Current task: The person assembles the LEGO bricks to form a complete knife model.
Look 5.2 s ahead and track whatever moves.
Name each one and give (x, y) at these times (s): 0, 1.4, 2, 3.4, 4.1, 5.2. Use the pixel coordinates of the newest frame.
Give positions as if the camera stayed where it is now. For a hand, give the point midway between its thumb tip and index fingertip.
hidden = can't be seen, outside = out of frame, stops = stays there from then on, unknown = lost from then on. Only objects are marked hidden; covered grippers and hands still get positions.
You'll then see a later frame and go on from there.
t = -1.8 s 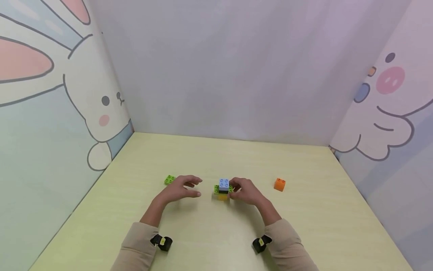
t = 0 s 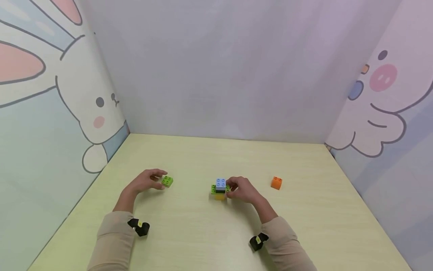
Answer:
small lime green square brick: (167, 181) (167, 179) (181, 179) (209, 176) (218, 177) (221, 178)
left hand: (163, 182) (165, 181) (179, 182) (209, 180) (217, 180) (222, 181)

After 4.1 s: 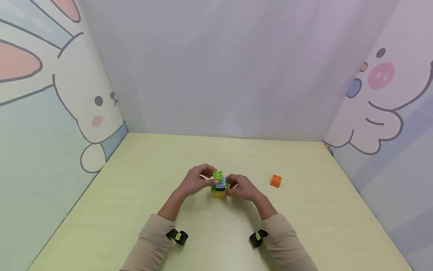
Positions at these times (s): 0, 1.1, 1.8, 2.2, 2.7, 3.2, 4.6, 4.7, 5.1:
left hand: (217, 178) (222, 180) (223, 180) (222, 179) (218, 183) (215, 190) stops
right hand: (224, 190) (225, 190) (225, 190) (225, 190) (225, 190) (225, 190) (240, 187) (243, 187) (257, 182)

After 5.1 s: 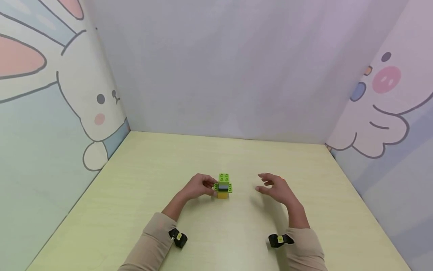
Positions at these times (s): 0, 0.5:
right hand: (259, 184) (277, 180)

